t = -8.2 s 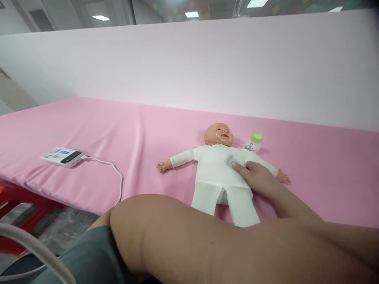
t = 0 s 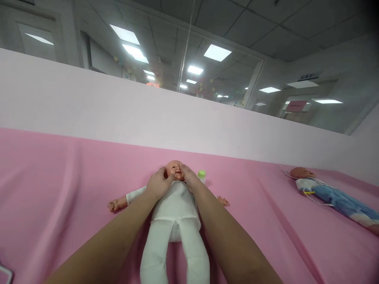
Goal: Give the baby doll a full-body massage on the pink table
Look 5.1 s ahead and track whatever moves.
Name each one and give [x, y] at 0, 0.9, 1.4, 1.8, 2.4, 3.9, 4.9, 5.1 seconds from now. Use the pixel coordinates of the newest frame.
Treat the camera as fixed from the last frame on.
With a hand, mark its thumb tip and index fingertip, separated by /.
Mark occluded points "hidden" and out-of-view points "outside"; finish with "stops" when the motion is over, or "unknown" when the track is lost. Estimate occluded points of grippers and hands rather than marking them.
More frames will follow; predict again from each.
baby doll in white outfit: [176, 207] [174, 225] stops

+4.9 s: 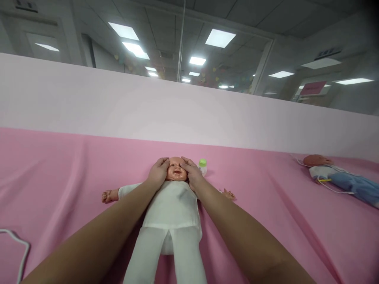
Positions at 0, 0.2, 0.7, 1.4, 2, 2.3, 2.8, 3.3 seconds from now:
left hand: [170, 161]/[170, 160] [175, 161]/[171, 161] [169, 161]/[170, 160] [170, 160]/[170, 161] [176, 168]/[176, 161] [175, 167]/[176, 161] [179, 171]/[175, 161] [176, 166]/[177, 161]
right hand: [180, 163]/[182, 157] [179, 162]/[181, 158] [181, 164]/[182, 157] [180, 163]/[180, 156] [177, 171]/[181, 156] [181, 166]/[181, 156] [177, 169]/[182, 156] [180, 165]/[182, 156]

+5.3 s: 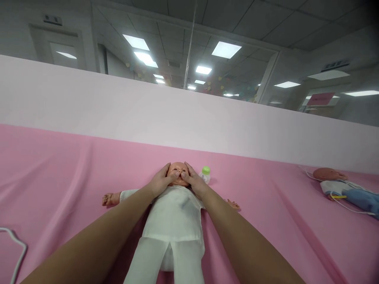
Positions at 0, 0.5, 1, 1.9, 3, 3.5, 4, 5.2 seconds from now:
baby doll in white outfit: [175, 218] [174, 218] [174, 219] [172, 219] [174, 207] [172, 215] [173, 221] [170, 216]

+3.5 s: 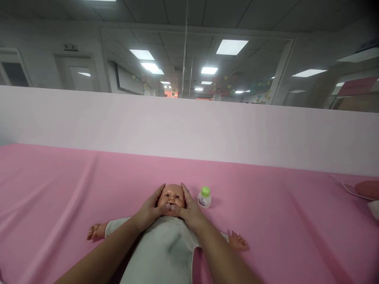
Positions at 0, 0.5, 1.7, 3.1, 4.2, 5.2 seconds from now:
right hand: [171, 208]/[183, 184] [176, 202]/[183, 184] [169, 207]/[182, 185] [172, 211]/[184, 188] [179, 204]/[187, 188] [174, 210]/[187, 190]

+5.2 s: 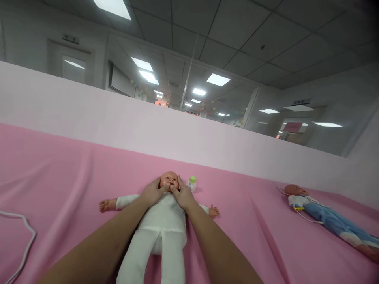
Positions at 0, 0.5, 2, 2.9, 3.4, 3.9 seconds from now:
left hand: [169, 183]/[167, 179] [166, 180]/[165, 179] [167, 180]/[167, 178] [164, 178]/[162, 178] [193, 172]/[189, 178] [194, 169]/[198, 178]
right hand: [171, 185]/[179, 175] [177, 182]/[179, 176] [178, 183]/[178, 177] [196, 188]/[194, 184] [190, 191]/[194, 174] [186, 191]/[191, 174]

